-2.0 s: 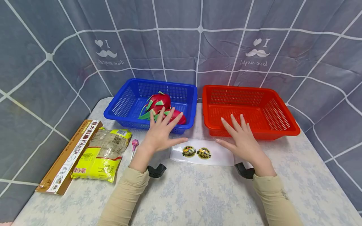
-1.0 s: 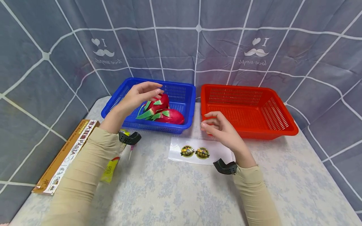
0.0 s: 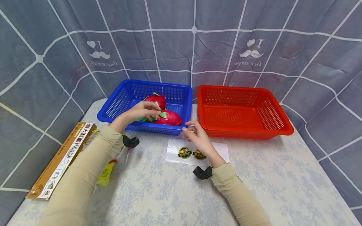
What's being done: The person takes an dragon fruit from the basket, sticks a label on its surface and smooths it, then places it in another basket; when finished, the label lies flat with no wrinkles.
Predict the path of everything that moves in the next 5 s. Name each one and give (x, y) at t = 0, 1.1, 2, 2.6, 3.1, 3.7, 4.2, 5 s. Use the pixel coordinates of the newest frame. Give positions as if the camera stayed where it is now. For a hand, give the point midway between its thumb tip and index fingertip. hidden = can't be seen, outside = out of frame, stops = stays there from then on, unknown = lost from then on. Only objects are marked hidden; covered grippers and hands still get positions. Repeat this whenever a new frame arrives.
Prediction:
pink dragon fruit: (166, 119) (167, 119) (168, 112) (190, 141) (197, 177) (195, 181) stops
left hand: (158, 112) (160, 114) (161, 101) (182, 130) (194, 169) (185, 163) (177, 151) (177, 156)
right hand: (182, 127) (182, 127) (186, 123) (198, 137) (206, 172) (213, 170) (205, 149) (206, 154)

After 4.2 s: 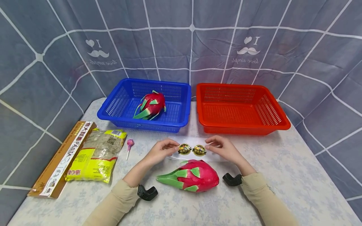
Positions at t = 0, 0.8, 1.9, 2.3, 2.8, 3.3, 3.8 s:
pink dragon fruit: (195, 176) (195, 176) (194, 166) (193, 167) (193, 167) (192, 167) (190, 165)
round black and gold sticker: (199, 150) (201, 150) (211, 154) (204, 166) (204, 166) (203, 166) (198, 163)
left hand: (176, 148) (177, 153) (189, 164) (189, 162) (189, 163) (192, 166) (190, 161)
right hand: (204, 145) (205, 151) (213, 154) (204, 164) (201, 166) (201, 166) (196, 163)

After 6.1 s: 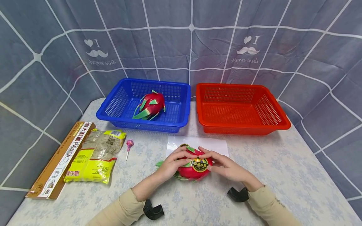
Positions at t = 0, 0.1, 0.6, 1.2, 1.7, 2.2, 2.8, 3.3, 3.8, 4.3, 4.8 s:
left hand: (191, 158) (190, 158) (196, 166) (194, 162) (194, 161) (192, 160) (195, 166) (193, 162) (192, 162) (189, 158) (190, 159)

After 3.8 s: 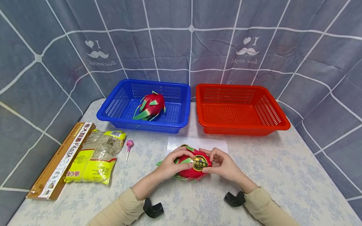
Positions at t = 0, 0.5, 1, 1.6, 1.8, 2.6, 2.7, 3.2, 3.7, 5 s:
pink dragon fruit: (191, 164) (191, 164) (191, 165) (195, 170) (205, 166) (239, 107) (236, 110) (234, 116) stops
round black and gold sticker: (199, 163) (199, 163) (199, 163) (205, 165) (216, 160) (248, 105) (244, 107) (241, 117) stops
left hand: (192, 162) (189, 158) (191, 159) (192, 160) (189, 154) (202, 128) (203, 128) (196, 120) (165, 82) (151, 98)
right hand: (205, 167) (202, 163) (201, 161) (205, 164) (217, 158) (249, 103) (245, 106) (240, 107) (212, 102) (181, 124)

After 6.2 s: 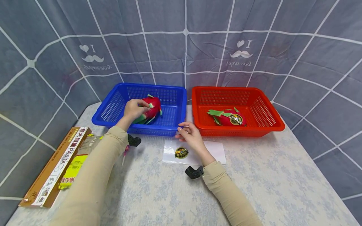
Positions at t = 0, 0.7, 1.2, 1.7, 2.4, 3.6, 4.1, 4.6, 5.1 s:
pink dragon fruit: (148, 109) (147, 108) (147, 107) (155, 102) (180, 129) (191, 175) stops
left hand: (146, 108) (145, 106) (142, 102) (147, 93) (167, 118) (183, 164) (184, 174) (182, 168) (170, 150)
right hand: (177, 128) (176, 127) (177, 127) (176, 128) (200, 122) (203, 171) (203, 172) (205, 166) (200, 148)

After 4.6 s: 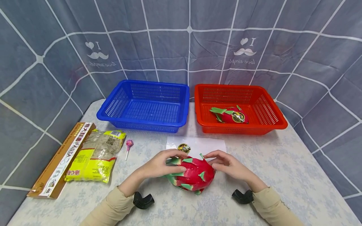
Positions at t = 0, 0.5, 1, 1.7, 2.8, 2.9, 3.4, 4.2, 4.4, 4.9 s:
round black and gold sticker: (184, 149) (184, 149) (184, 149) (183, 149) (208, 152) (208, 153) (203, 161) (201, 165) (201, 165) (198, 164)
left hand: (185, 164) (172, 147) (170, 148) (170, 148) (190, 169) (189, 170) (186, 169) (191, 170) (193, 166) (192, 162)
right hand: (207, 162) (202, 145) (186, 144) (182, 145) (211, 148) (210, 149) (204, 154) (199, 166) (196, 166) (201, 163)

